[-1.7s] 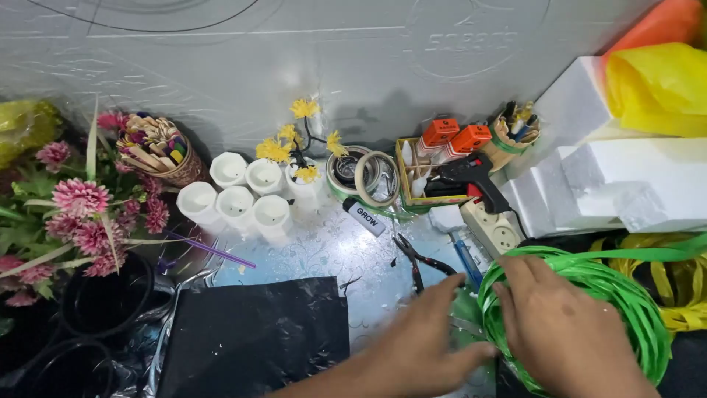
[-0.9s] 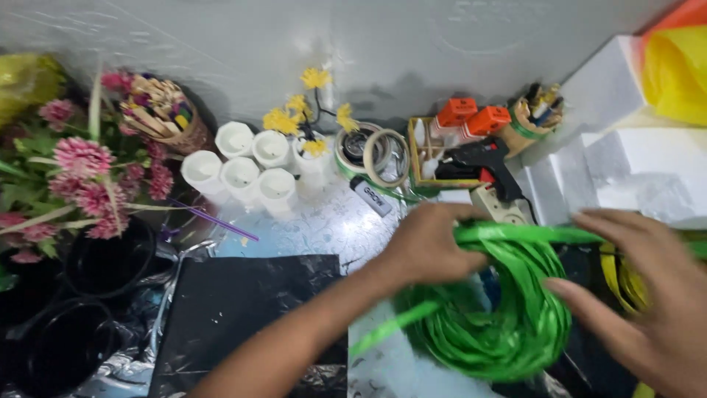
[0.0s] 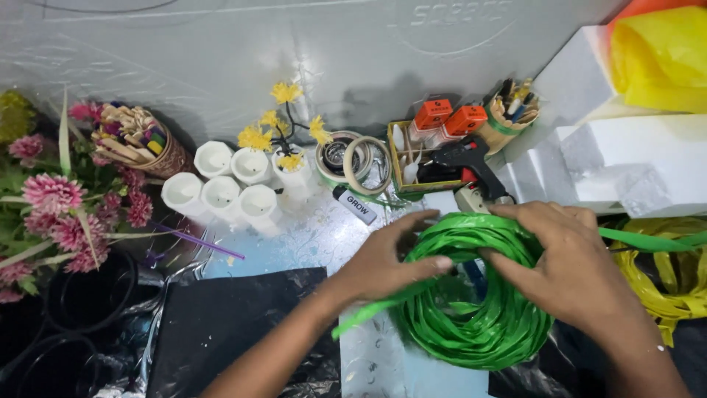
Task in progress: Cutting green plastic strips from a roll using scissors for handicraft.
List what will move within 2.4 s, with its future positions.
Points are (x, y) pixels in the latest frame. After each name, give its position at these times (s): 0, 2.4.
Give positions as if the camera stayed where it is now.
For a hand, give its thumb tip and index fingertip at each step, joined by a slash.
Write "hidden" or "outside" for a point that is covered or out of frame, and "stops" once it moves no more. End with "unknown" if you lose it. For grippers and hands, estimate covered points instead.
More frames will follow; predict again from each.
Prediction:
green plastic ribbon roll: (473, 292) (627, 280)
green plastic strip: (370, 312) (505, 185)
left hand: (449, 264)/(439, 210) (572, 270)/(560, 248)
right hand: (490, 258)/(487, 211) (572, 260)/(568, 249)

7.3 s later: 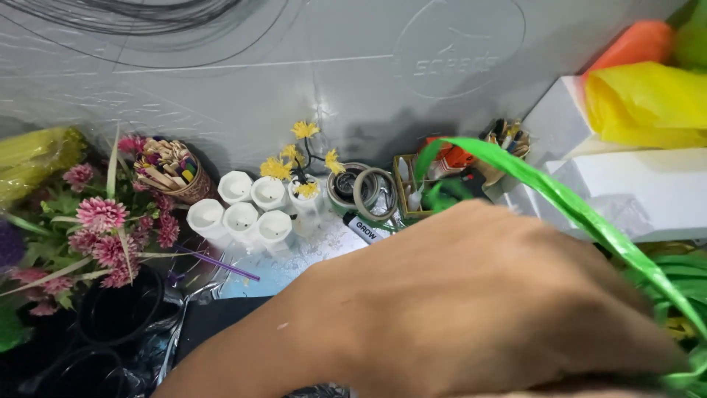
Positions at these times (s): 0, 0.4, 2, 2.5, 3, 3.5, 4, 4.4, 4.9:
green plastic strip: (558, 193) (449, 308) (404, 255) (441, 251) (382, 234) (417, 268) (391, 245) (365, 252) (360, 272)
left hand: (518, 234)/(482, 292) (371, 262)/(354, 322) (428, 297)/(382, 325) (436, 264)/(427, 296) (292, 245)/(293, 272) (408, 271)/(393, 287) (340, 237)/(340, 252) (335, 223)/(334, 216) (341, 231)/(360, 235)
right hand: (634, 269)/(611, 252) (556, 271)/(543, 246) unknown

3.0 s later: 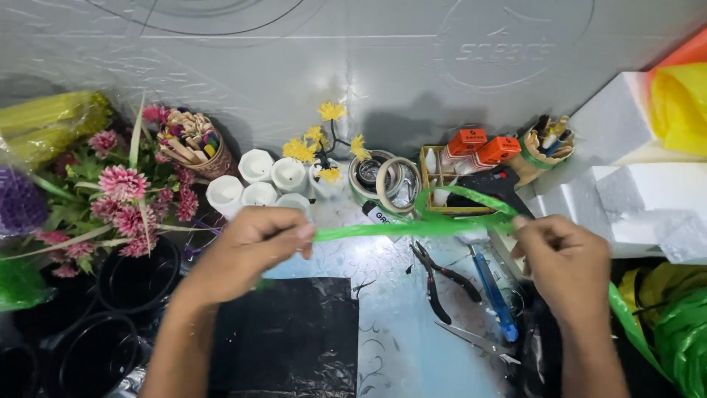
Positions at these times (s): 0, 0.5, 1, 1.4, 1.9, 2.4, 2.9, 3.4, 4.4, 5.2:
green plastic strip: (409, 229) (445, 268) (416, 241) (387, 246) (381, 266) (391, 343) (381, 350) (374, 353) (379, 347) (391, 278)
black-handled scissors: (492, 349) (492, 349) (492, 349) (492, 349) (492, 349) (492, 349) (492, 349) (477, 356) (482, 292) (421, 287)
left hand: (316, 232)/(314, 260) (435, 271)/(416, 286) (365, 228)/(363, 243) (360, 213)/(360, 205) (367, 222)/(385, 228) (347, 219)/(367, 229) (353, 229)/(372, 240) (351, 233)/(370, 219) (357, 231)/(375, 228) (373, 246)/(381, 255)
right hand: (518, 223)/(511, 237) (447, 278)/(439, 252) (469, 246)/(464, 259) (416, 288)/(411, 296) (386, 297)/(395, 302) (462, 243)/(457, 239) (463, 333)/(454, 325) (458, 327)/(459, 323) (481, 314)/(467, 270) (425, 315)/(412, 276)

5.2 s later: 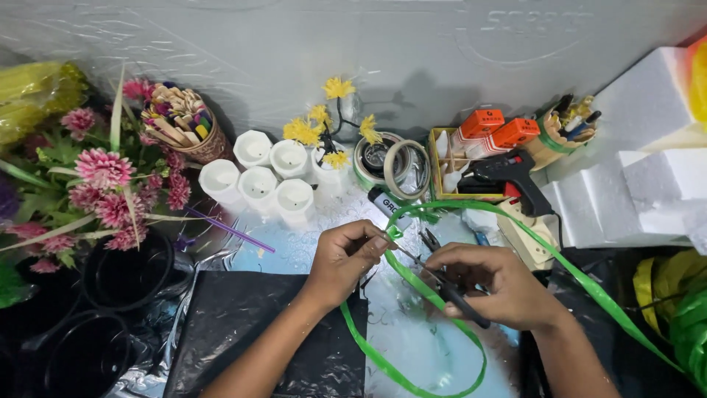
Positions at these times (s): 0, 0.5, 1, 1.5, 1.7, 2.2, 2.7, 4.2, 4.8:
green plastic strip: (403, 271) (407, 277) (407, 280) (411, 282) (409, 282) (408, 280) (408, 282) (418, 302) (424, 290)
black-handled scissors: (440, 283) (436, 274) (434, 276) (430, 273) (428, 273) (427, 275) (428, 275) (433, 264) (446, 258)
left hand: (384, 237)/(392, 246) (379, 235)/(384, 245) (386, 239)/(388, 244) (392, 242)/(394, 245) (390, 241)/(392, 245) (387, 242)/(390, 246) (389, 245)/(392, 248) (404, 258)/(402, 260) (369, 226)/(374, 221)
right hand: (441, 310)/(425, 268) (435, 302)/(421, 263) (428, 299)/(414, 268) (424, 302)/(414, 262) (425, 301)/(413, 264) (426, 303)/(411, 267) (424, 303)/(410, 265) (413, 284)/(425, 270) (420, 275)/(435, 261)

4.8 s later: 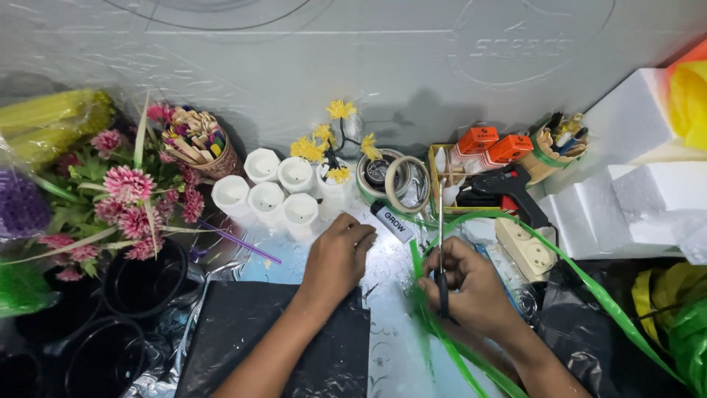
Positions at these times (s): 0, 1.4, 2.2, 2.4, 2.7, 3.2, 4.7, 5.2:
green plastic strip: (423, 298) (435, 305) (393, 298) (386, 297) (384, 303) (376, 290) (373, 303) (373, 302)
black-handled scissors: (441, 265) (481, 247) (437, 266) (439, 295) (429, 312) (426, 321) (422, 330) (422, 330)
clear plastic ruler: hidden hidden hidden hidden hidden hidden (565, 131) (591, 116)
left hand: (370, 238)/(375, 233) (328, 365)/(338, 343) (374, 241)/(380, 240) (368, 240)/(374, 245) (369, 242)/(375, 247) (362, 238)/(374, 248) stops
right hand: (418, 284)/(433, 270) (435, 266)/(455, 255) (426, 299)/(433, 276) (441, 327)/(444, 299) (424, 359)/(443, 317) (441, 347)/(442, 329) (578, 148)/(590, 155) (623, 106)/(636, 101)

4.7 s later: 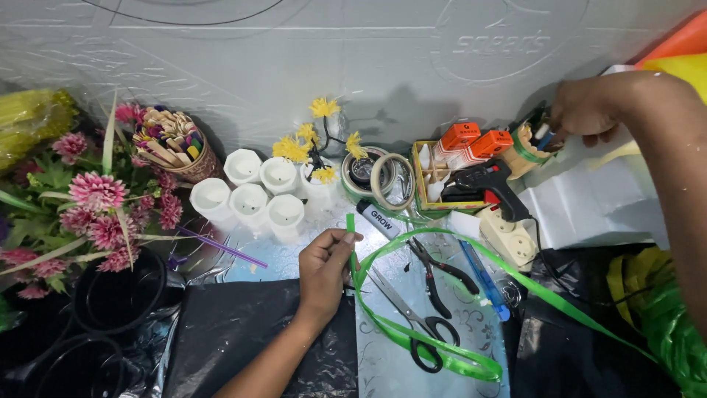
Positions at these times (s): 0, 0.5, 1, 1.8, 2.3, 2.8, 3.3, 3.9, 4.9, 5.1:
green plastic strip: (363, 301) (364, 300) (365, 302) (363, 300) (384, 300) (383, 300) (382, 299) (381, 300) (391, 293) (393, 292)
clear plastic ruler: (544, 124) (568, 109) (526, 118) (400, 250) (374, 271) (374, 268) (374, 264) (373, 258) (383, 266) (383, 268)
left hand: (351, 236)/(361, 242) (351, 237)/(362, 242) (355, 237)/(364, 240) (360, 237)/(366, 231) (373, 249)/(370, 241) (348, 232)/(365, 230) (367, 241)/(369, 236) (360, 241)/(362, 244) (353, 237)/(355, 246) (347, 228)/(355, 236)
right hand: (556, 140)/(568, 147) (598, 98)/(609, 93) (572, 118)/(576, 61) (425, 233)/(421, 230) (382, 263)/(383, 261) (385, 266)/(384, 268) (383, 262)/(386, 264) (382, 263)/(386, 266) (393, 255)/(396, 259) (392, 257)/(395, 256)

